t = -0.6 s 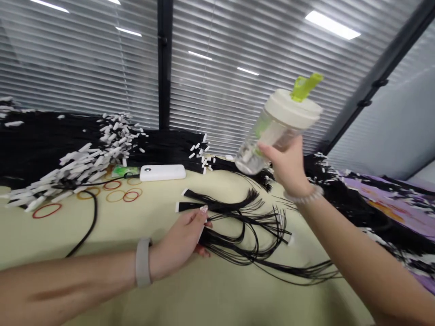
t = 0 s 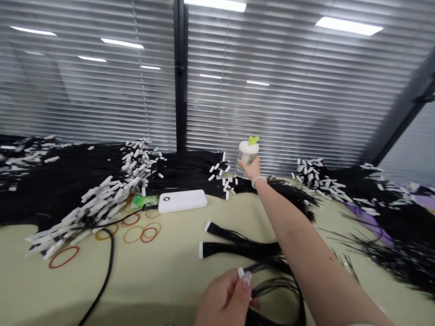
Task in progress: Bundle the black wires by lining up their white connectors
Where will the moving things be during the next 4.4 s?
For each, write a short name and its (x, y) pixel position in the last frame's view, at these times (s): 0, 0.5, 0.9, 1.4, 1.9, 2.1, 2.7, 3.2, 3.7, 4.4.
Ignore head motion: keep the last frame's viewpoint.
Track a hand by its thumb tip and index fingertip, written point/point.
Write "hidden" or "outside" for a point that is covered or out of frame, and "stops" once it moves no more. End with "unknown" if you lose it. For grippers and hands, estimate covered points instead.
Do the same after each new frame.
clear water bottle with white and green lid: (247, 158) (249, 160) (255, 164) stops
looped black wire bundle with white connectors: (272, 294) outside outside outside outside outside outside outside outside outside
left hand: (248, 269)/(250, 299) (245, 268)/(251, 300) (246, 270)/(250, 300) (247, 275)/(251, 300) (246, 277)/(251, 298) (248, 281)/(253, 303) (247, 277)/(251, 307) (250, 279)/(252, 306) (243, 274)/(250, 303) (244, 275)/(250, 303)
right hand: (246, 157)/(249, 155) (255, 161)/(255, 160) (311, 258)/(304, 259) outside/(321, 317) outside outside (271, 315)/outside (350, 193)/(329, 177) (293, 287)/(300, 294) (303, 290)/(312, 307)

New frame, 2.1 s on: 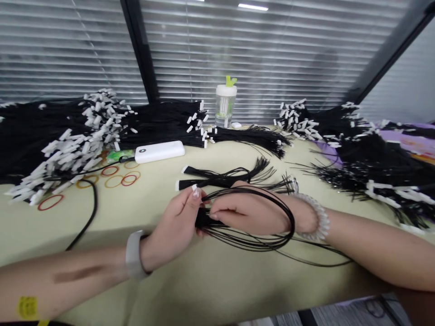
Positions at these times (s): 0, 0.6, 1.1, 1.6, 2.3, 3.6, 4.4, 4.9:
left hand: (203, 191)/(209, 205) (203, 189)/(207, 208) (204, 189)/(208, 207) (199, 187)/(207, 206) (200, 188)/(206, 206) (209, 194)/(210, 216) (200, 190)/(206, 205) (200, 195)/(206, 208)
right hand: (215, 214)/(219, 229) (219, 208)/(224, 218) (294, 98)/(280, 87) (234, 186)/(241, 191) (243, 188)/(250, 198) (223, 202)/(225, 194) (238, 217)/(253, 225) (222, 214)/(226, 226)

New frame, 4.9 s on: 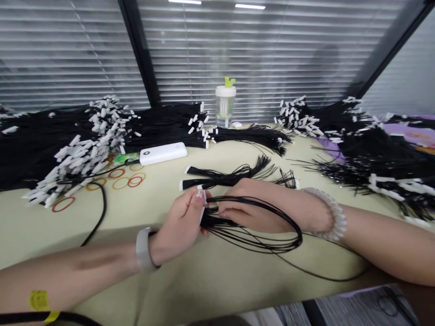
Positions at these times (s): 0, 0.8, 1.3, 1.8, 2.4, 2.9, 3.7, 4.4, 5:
looped black wire bundle with white connectors: (248, 231) (244, 223) (241, 221) (243, 230) (241, 233) (240, 238) (241, 244) (244, 221) (247, 228)
left hand: (203, 192)/(210, 205) (207, 186)/(212, 205) (205, 185)/(211, 203) (209, 189)/(212, 209) (208, 188)/(212, 209) (208, 190)/(211, 212) (215, 196)/(212, 220) (204, 183)/(209, 198) (208, 187)/(211, 203)
right hand: (225, 210)/(230, 221) (265, 116)/(258, 106) (237, 171)/(229, 177) (223, 192)/(227, 194) (224, 205)/(231, 203) (223, 210)/(236, 211) (221, 218)/(225, 214) (246, 214)/(274, 212) (222, 209)/(231, 221)

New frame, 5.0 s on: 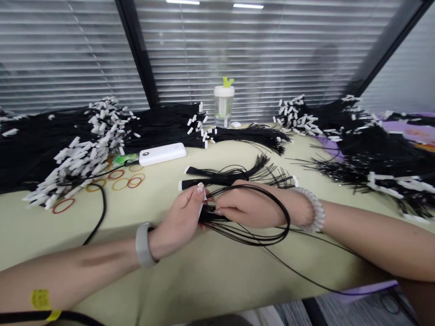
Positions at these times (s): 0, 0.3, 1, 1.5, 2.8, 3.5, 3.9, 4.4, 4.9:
looped black wire bundle with white connectors: (245, 227) (244, 218) (240, 218) (240, 220) (242, 234) (243, 221) (245, 227) (245, 230) (246, 218)
left hand: (206, 186)/(209, 203) (206, 186)/(210, 204) (204, 187)/(211, 202) (205, 186)/(212, 202) (212, 196)/(213, 219) (199, 185)/(206, 200) (200, 185)/(206, 199) (202, 187)/(208, 201) (203, 184)/(208, 202)
right hand: (220, 209)/(229, 221) (235, 191)/(242, 198) (240, 154)/(236, 146) (231, 183)/(238, 190) (228, 197)/(233, 201) (242, 217)/(272, 195) (224, 218)/(227, 221) (220, 213)/(233, 224) (238, 194)/(244, 200)

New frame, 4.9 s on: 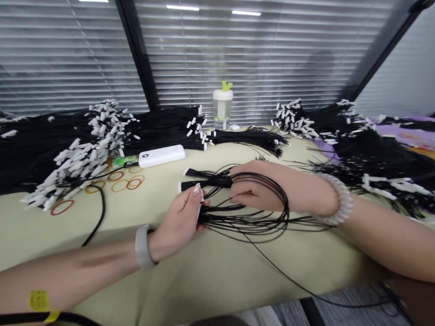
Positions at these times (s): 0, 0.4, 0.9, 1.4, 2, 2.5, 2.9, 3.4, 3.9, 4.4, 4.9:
looped black wire bundle with white connectors: (245, 218) (244, 223) (239, 218) (240, 222) (239, 223) (242, 235) (242, 236) (239, 211) (240, 216) (249, 240) (248, 227)
left hand: (202, 185)/(207, 203) (202, 187)/(207, 203) (202, 186)/(207, 204) (203, 185)/(207, 203) (202, 187)/(206, 205) (210, 197)/(210, 220) (211, 198)/(211, 219) (198, 184)/(205, 199) (201, 188)/(207, 199) (209, 197)/(214, 208) (213, 194)/(215, 209)
right hand: (237, 194)/(243, 200) (238, 198)/(248, 199) (298, 92)/(282, 88) (230, 184)/(232, 187) (233, 187)/(236, 191) (225, 199)/(231, 203) (223, 200)/(229, 205) (235, 182)/(248, 166) (238, 213)/(250, 221) (234, 230)/(233, 230) unknown

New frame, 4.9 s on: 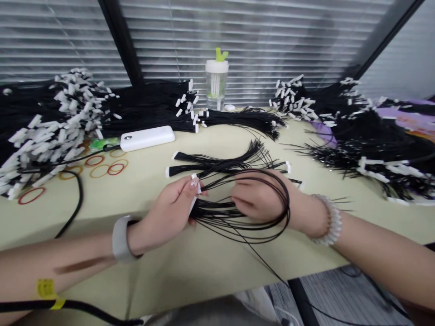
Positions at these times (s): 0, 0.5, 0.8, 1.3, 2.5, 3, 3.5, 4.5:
looped black wire bundle with white connectors: (239, 214) (235, 210) (236, 213) (236, 219) (236, 220) (236, 220) (236, 220) (236, 226)
left hand: (201, 179)/(204, 195) (200, 180)/(204, 195) (201, 182)/(205, 198) (200, 183)/(203, 201) (201, 185)/(205, 202) (202, 186)/(204, 205) (205, 189)/(207, 206) (209, 196)/(205, 215)

